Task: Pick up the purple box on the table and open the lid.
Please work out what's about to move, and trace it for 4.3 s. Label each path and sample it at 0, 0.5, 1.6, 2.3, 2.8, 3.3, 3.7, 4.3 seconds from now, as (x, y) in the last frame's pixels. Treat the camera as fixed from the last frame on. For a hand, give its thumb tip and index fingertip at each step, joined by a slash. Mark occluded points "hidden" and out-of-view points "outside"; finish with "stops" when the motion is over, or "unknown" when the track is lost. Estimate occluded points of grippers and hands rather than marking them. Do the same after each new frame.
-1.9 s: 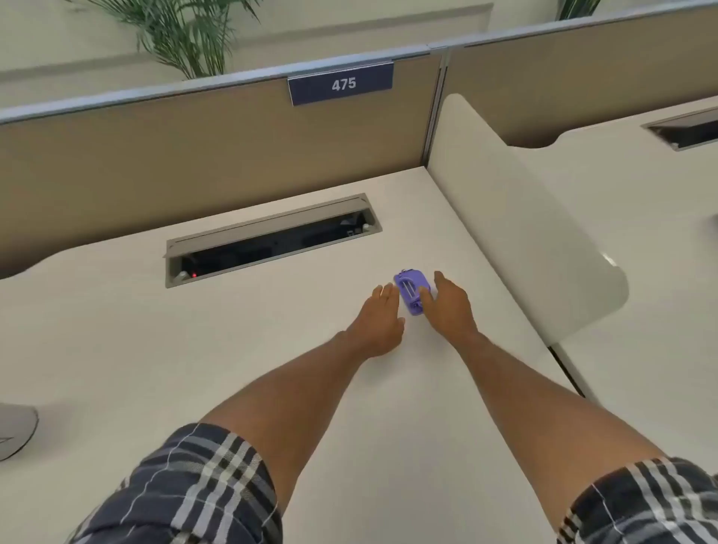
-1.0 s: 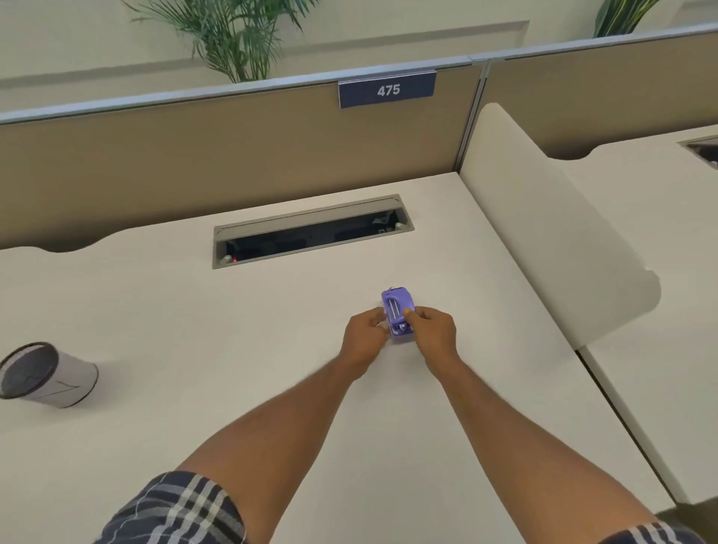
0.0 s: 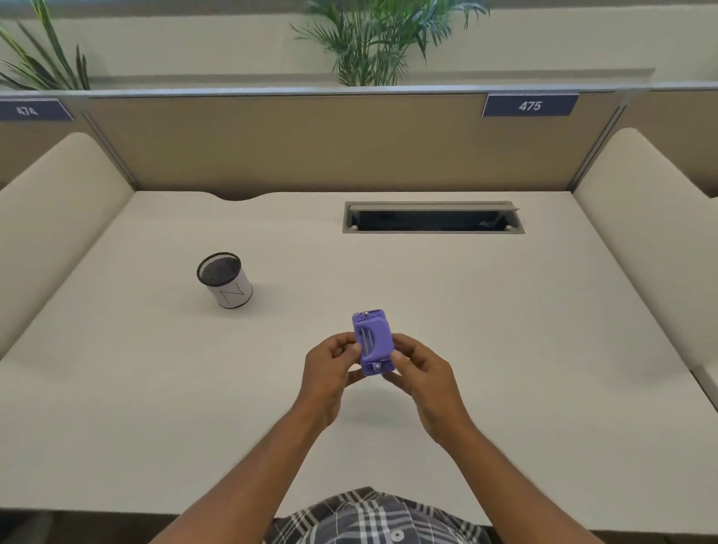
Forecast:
purple box (hole punch body): (374, 341) (372, 321) (345, 319) (348, 319) (348, 319) (352, 322) stops
left hand: (360, 348)/(367, 341) (350, 322)/(345, 307) (331, 301)/(363, 308) (323, 300)/(361, 299) (322, 302)/(357, 301) (328, 299)/(356, 296) stops
right hand: (394, 353)/(390, 337) (392, 342)/(383, 320) (355, 343)/(351, 333) (378, 341)/(367, 327) (380, 334)/(365, 325) (377, 293)/(369, 283) (357, 284)/(355, 291) (359, 286)/(357, 287)

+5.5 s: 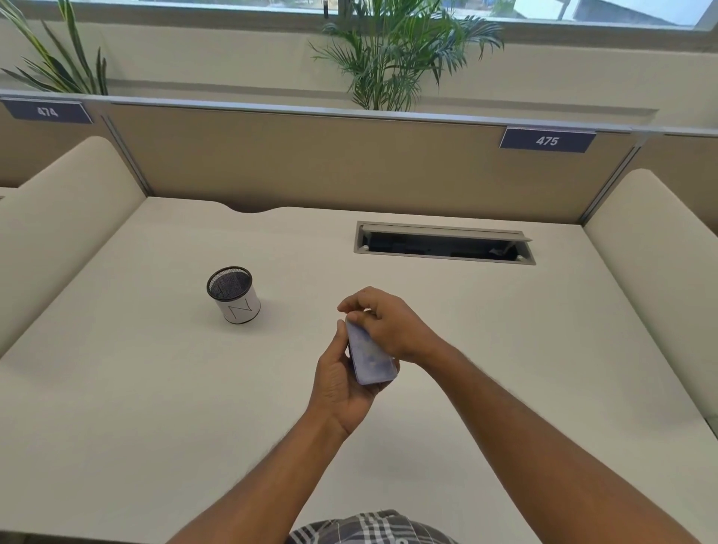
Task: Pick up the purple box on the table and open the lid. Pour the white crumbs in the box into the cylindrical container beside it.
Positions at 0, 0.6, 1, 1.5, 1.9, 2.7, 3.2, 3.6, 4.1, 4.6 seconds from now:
purple box (hole punch body): (368, 353) (357, 336) (351, 339) (362, 333) (360, 334) (329, 338) (305, 331) (255, 293) (211, 261) (213, 263)
translucent plastic lid: (371, 352) (360, 333) (358, 324) (385, 315) (395, 309) (382, 361) (377, 369) (373, 366) (367, 361) (367, 361)
left hand: (347, 324)/(369, 320) (343, 316)/(372, 319) (338, 317)/(367, 314) (341, 316)/(364, 309) (343, 318)/(365, 310) (315, 327)/(331, 319) (289, 323)/(300, 314) (237, 286)/(240, 278) (198, 257)/(199, 249) (206, 263)/(201, 249)
right hand: (353, 311)/(339, 309) (361, 373)/(361, 342) (372, 355)/(367, 332) (408, 329)/(393, 323) (423, 321)/(405, 312) (403, 375)/(393, 379) (398, 375)/(401, 386) (348, 342)/(346, 349) (296, 312)/(292, 320) (278, 302)/(274, 310)

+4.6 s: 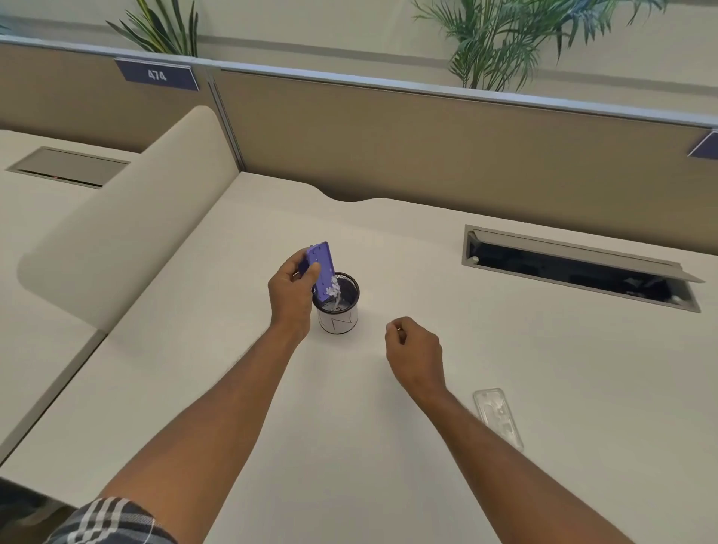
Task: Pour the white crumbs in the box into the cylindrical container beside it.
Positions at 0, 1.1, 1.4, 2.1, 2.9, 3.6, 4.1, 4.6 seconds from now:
right hand: (394, 328)/(387, 337) (359, 313)/(336, 283) (359, 308)/(336, 285) (356, 304)/(340, 280) (355, 305)/(340, 286) (356, 303)/(338, 278) (363, 304)/(346, 281) (379, 303)/(361, 281)

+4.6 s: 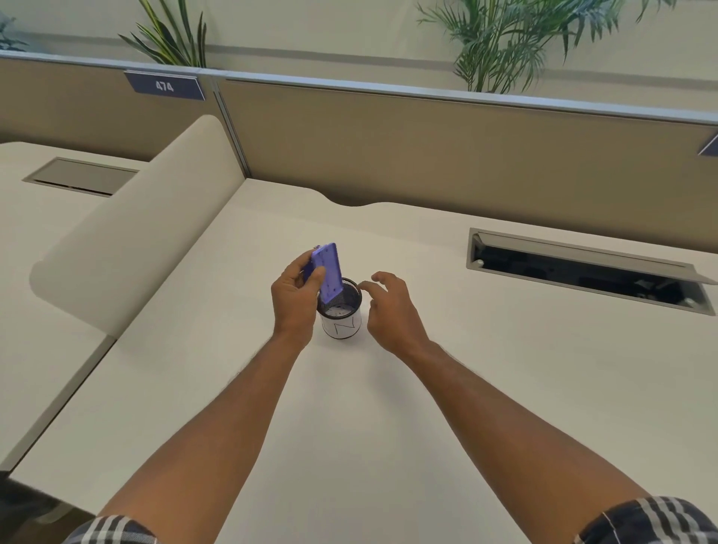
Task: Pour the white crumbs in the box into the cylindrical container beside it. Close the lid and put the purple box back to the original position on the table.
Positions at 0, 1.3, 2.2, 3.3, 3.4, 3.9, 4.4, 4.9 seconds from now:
purple box (hole punch body): (326, 271) (441, 378) (507, 397) (509, 393) (509, 393) (519, 405) (498, 382) (505, 379)
translucent plastic lid: hidden (508, 460) (536, 383) (515, 389) (514, 390) (523, 406) (500, 382) (509, 379)
left hand: (320, 271)/(315, 254) (427, 373)/(427, 355) (497, 386)/(494, 364) (490, 374)/(504, 364) (493, 370)/(507, 366) (496, 370)/(515, 372) (473, 351)/(475, 348) (477, 352)/(484, 350)
right hand: (381, 308)/(363, 286) (502, 449)/(509, 413) (529, 366)/(521, 344) (511, 384)/(503, 355) (500, 393)/(507, 351) (535, 363)/(524, 371) (531, 409)/(524, 414) (529, 412)/(527, 399)

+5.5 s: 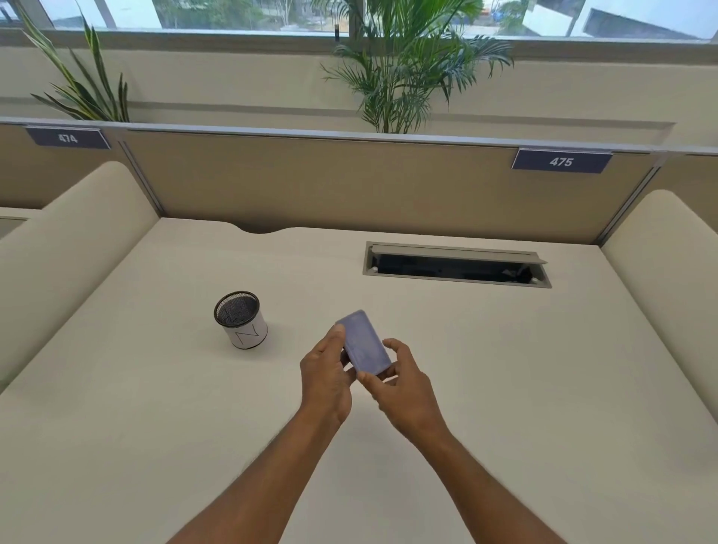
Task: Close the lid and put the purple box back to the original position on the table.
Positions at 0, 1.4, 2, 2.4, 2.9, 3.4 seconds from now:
purple box (hole punch body): (363, 345) (405, 346) (446, 365) (514, 352) (574, 325) (583, 324)
left hand: (342, 329)/(348, 327) (371, 348)/(373, 337) (435, 353)/(442, 337) (495, 349)/(503, 343) (555, 329)/(563, 321) (579, 332)/(584, 334)
right hand: (362, 369)/(381, 344) (426, 359)/(412, 343) (460, 343)/(451, 333) (522, 337)/(517, 330) (582, 315)/(575, 311) (591, 326)/(579, 312)

